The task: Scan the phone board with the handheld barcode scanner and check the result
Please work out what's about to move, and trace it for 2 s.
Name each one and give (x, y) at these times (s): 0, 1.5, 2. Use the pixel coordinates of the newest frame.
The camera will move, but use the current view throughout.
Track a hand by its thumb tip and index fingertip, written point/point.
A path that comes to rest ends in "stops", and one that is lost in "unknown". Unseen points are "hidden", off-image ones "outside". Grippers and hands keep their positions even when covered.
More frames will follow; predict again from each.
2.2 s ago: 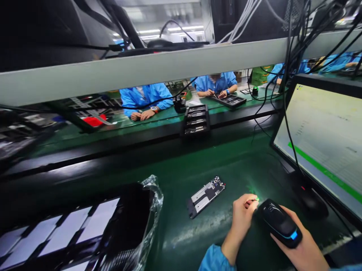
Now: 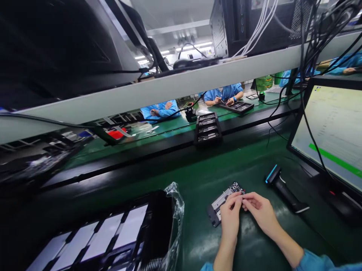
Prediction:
tiny dark phone component: (242, 196) (237, 185) (239, 186)
left hand: (239, 197)/(244, 197) (238, 202)/(228, 186) (237, 202)/(227, 186)
right hand: (242, 200)/(241, 199) (238, 184)/(239, 188) (238, 184)/(240, 187)

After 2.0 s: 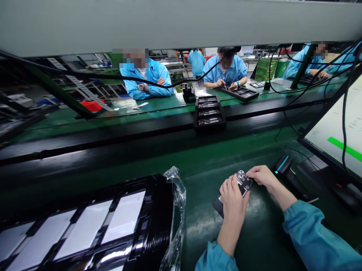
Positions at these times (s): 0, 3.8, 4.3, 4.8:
phone board in black frame: (234, 193) hidden hidden (267, 213)
black computer mouse: (347, 198) (351, 201) (351, 202) (359, 211)
right hand: (246, 173)/(247, 176) (344, 206)/(334, 190) (343, 207)/(333, 190) (332, 216)/(330, 198)

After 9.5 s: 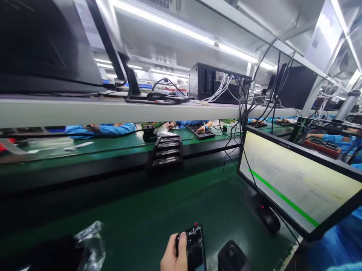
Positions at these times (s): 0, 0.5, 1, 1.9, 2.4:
black handheld barcode scanner: hidden hidden (234, 264) (217, 217) (206, 217)
phone board in black frame: (193, 250) (201, 251) (200, 267) (192, 270) outside
left hand: (183, 232)/(185, 239) (200, 250)/(192, 227) outside/(182, 247) (213, 249)/(201, 231) (215, 246)/(201, 228)

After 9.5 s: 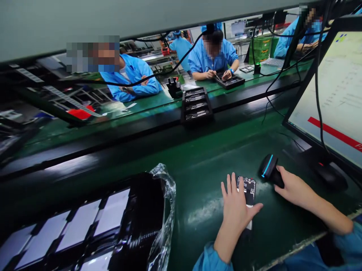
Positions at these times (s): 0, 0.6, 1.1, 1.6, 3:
black handheld barcode scanner: (273, 172) (262, 177) (263, 176) (263, 177) (268, 167)
right hand: (277, 185)/(275, 170) (254, 181)/(263, 185) (254, 180)/(264, 186) (255, 181)/(264, 187) (271, 178)/(269, 165)

